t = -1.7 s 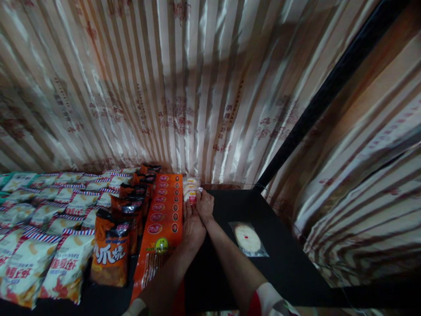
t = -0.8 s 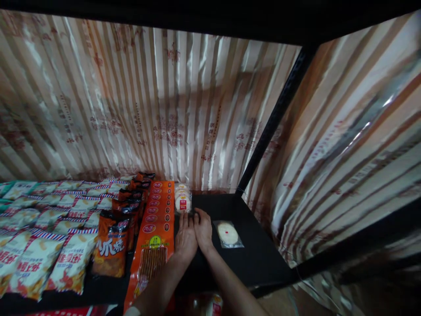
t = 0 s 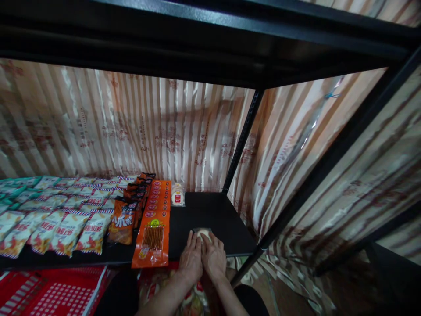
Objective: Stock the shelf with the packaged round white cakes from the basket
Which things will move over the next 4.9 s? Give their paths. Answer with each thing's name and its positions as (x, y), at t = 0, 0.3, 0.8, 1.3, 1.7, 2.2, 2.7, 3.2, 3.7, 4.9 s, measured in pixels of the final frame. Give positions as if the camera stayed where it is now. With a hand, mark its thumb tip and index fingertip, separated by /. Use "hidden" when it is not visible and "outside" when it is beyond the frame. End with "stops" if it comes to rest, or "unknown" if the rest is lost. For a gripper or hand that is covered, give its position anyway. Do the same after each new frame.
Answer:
packaged round white cake: (203, 237) (197, 245) (195, 261) (192, 264) (187, 262) (183, 263) (182, 274) (187, 274) (188, 254) (185, 229)
left hand: (199, 255)/(200, 238) (191, 266)/(198, 249) (189, 277)/(194, 259) (188, 283)/(190, 263) (184, 275)/(188, 261) (181, 275)/(184, 269) unknown
right hand: (204, 243)/(202, 235) (202, 257)/(198, 247) (204, 268)/(202, 258) (202, 268)/(201, 261) (195, 269)/(191, 264) (192, 271)/(188, 262) (188, 278)/(184, 253) (186, 269)/(187, 256) (190, 247)/(192, 243) (190, 228)/(189, 227)

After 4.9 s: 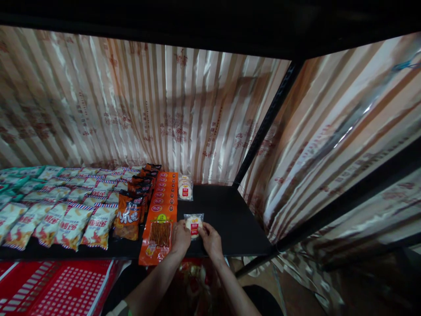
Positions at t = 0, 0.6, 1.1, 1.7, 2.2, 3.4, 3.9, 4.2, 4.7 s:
packaged round white cake: (193, 226) (190, 213) (189, 204) (187, 197) stops
left hand: (185, 229)/(189, 225) (185, 220)/(186, 210) (186, 213)/(184, 204) (186, 211)/(184, 201) (185, 210)/(184, 199) (186, 210)/(186, 200) (186, 211)/(186, 200) (187, 213)/(188, 202) (194, 226)/(197, 227)
right hand: (199, 227)/(198, 224) (196, 213)/(195, 213) (194, 205)/(193, 204) (192, 199)/(192, 198) (192, 197)/(191, 196) (192, 197)/(192, 194) (192, 197)/(193, 195) (194, 202)/(196, 198) (197, 223)/(194, 216)

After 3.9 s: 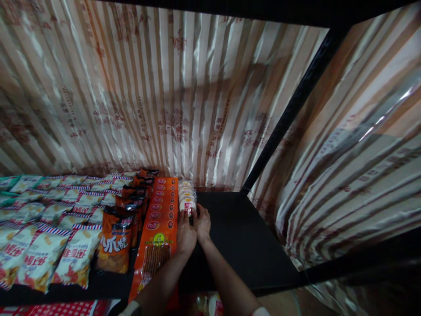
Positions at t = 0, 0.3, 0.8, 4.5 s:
left hand: (188, 228)/(188, 212) (190, 231)/(191, 215) (200, 250)/(203, 250) unknown
right hand: (194, 209)/(196, 205) (198, 215)/(199, 210) (203, 246)/(198, 235) outside

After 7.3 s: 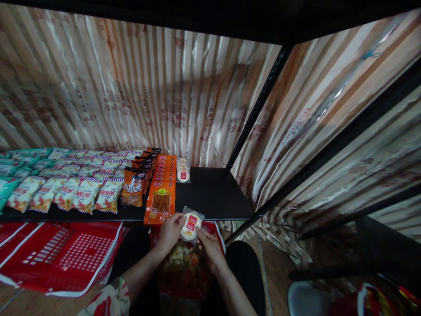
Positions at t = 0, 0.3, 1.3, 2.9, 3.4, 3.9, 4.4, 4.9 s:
packaged round white cake: (191, 225) (192, 224) (192, 232) (188, 192) (186, 184) (186, 180) stops
left hand: (185, 217)/(186, 218) (188, 217)/(188, 218) (186, 228)/(190, 224) unknown
right hand: (196, 228)/(194, 234) (194, 229)/(194, 231) (199, 231)/(206, 222) (195, 192)/(193, 195) (192, 184)/(191, 186) (191, 179)/(190, 181) stops

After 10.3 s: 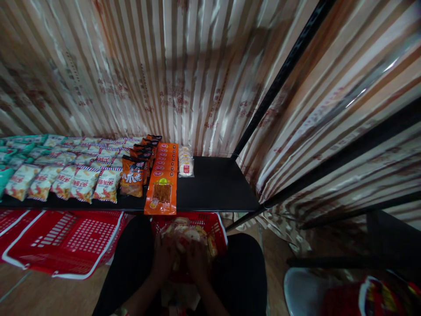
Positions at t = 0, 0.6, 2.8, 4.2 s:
packaged round white cake: (186, 239) (185, 241) (191, 225) (191, 189)

